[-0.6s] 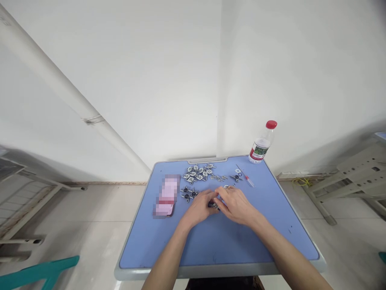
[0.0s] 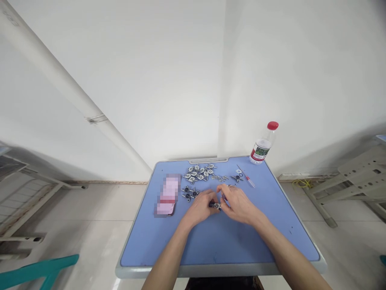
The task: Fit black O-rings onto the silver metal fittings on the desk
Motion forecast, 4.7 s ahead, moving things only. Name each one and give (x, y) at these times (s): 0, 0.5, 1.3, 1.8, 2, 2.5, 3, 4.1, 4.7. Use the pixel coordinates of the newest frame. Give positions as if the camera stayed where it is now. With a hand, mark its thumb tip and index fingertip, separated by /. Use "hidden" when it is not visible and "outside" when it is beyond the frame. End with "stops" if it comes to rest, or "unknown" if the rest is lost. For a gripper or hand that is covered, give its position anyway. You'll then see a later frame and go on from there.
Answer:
small metal hex key: (221, 198) (219, 197) hidden hidden hidden hidden hidden (240, 173) (224, 195)
left hand: (217, 208)/(217, 206) (217, 209)/(218, 206) (218, 208)/(217, 206) (218, 208)/(218, 206) (217, 208)/(218, 207) (218, 207)/(217, 204) (221, 209)/(217, 203) (211, 213)/(221, 196) (219, 208)/(223, 204)
right hand: (222, 198)/(217, 194) (222, 197)/(219, 197) (223, 203)/(221, 205) (225, 204)/(222, 204) (225, 204)/(221, 205) (241, 185)/(240, 188) (238, 185)/(238, 190) (238, 174)/(239, 184) (224, 189)/(224, 197)

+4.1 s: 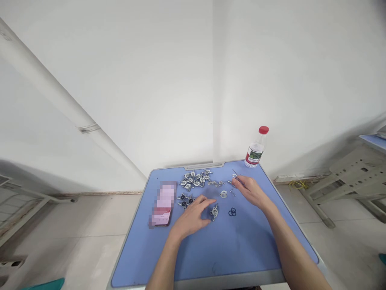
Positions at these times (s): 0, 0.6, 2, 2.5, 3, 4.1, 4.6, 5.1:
small metal hex key: (235, 178) (220, 201) (217, 198) hidden hidden hidden hidden hidden
left hand: (208, 221)/(218, 202) (216, 215)/(220, 211) (215, 213)/(218, 209) (214, 213)/(218, 207) (214, 213)/(217, 209) (215, 212)/(215, 210) stops
right hand: (233, 179)/(235, 189) (220, 195)/(220, 203) (217, 201)/(212, 195) (217, 201)/(209, 201) (218, 201)/(206, 190) (220, 201)/(208, 192) (220, 207)/(217, 210) (220, 208)/(218, 210)

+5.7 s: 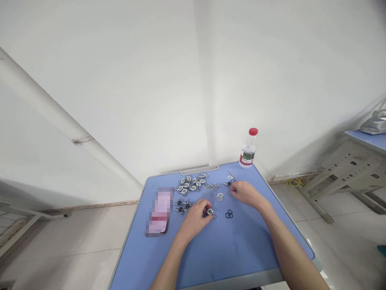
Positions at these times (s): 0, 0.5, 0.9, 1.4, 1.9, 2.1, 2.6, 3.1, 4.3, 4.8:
silver oval cover plate: (210, 212) (210, 212) (211, 213) (213, 217) (205, 207) (185, 198) (212, 208) (220, 196) stops
left hand: (211, 217)/(212, 212) (211, 216)/(213, 214) (210, 217)/(214, 215) (211, 220)/(215, 219) (206, 211)/(209, 208) (188, 199)/(190, 196) (213, 209)/(216, 209) (204, 209)/(211, 201) (210, 217)/(210, 213) (211, 216)/(212, 212)
right hand: (235, 191)/(234, 195) (232, 191)/(231, 195) (231, 189)/(230, 192) (219, 212)/(220, 219) (219, 211)/(221, 217) (219, 204)/(221, 211) (214, 208)/(215, 211) (226, 193)/(226, 198) (216, 213)/(211, 212) (216, 210)/(215, 213)

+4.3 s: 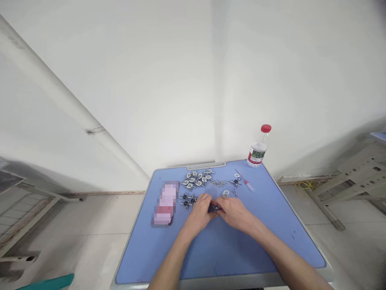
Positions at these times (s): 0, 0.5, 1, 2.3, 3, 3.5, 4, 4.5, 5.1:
silver and black metal fitting: (213, 209) (213, 208) (215, 209) (217, 211) (216, 210) (211, 207) (187, 207) (187, 213) hidden
left hand: (215, 212)/(215, 209) (216, 212)/(217, 208) (216, 210)/(219, 208) (218, 207)/(221, 211) (219, 214)/(222, 208) (215, 210)/(216, 206) (190, 211)/(191, 208) (186, 217)/(191, 213) (192, 210)/(201, 205)
right hand: (221, 209)/(216, 208) (221, 206)/(220, 209) (225, 204)/(225, 211) (222, 208)/(225, 210) (221, 188)/(222, 190) (224, 183)/(225, 187) (227, 183)/(229, 187) stops

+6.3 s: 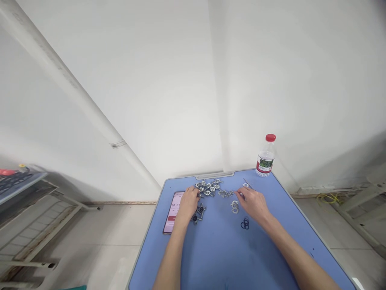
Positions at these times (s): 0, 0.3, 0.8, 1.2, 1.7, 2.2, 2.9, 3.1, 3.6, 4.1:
small metal hex key: hidden hidden (241, 196) (239, 208) (230, 205) (230, 203) (227, 206) (227, 206) (225, 208) hidden
metal fitting with silver oval top: (197, 193) (198, 194) (225, 215) (226, 218) (225, 217) (225, 216) stops
left hand: (197, 197)/(200, 195) (198, 196)/(200, 194) (224, 217)/(226, 218) stops
right hand: (237, 191)/(239, 197) (237, 191)/(238, 197) (243, 183)/(237, 186) (239, 186)/(237, 196) (229, 196)/(230, 203) (227, 205)/(223, 200) (226, 203)/(223, 203) (227, 203)/(220, 200) (228, 202)/(221, 198) (226, 204)/(218, 202)

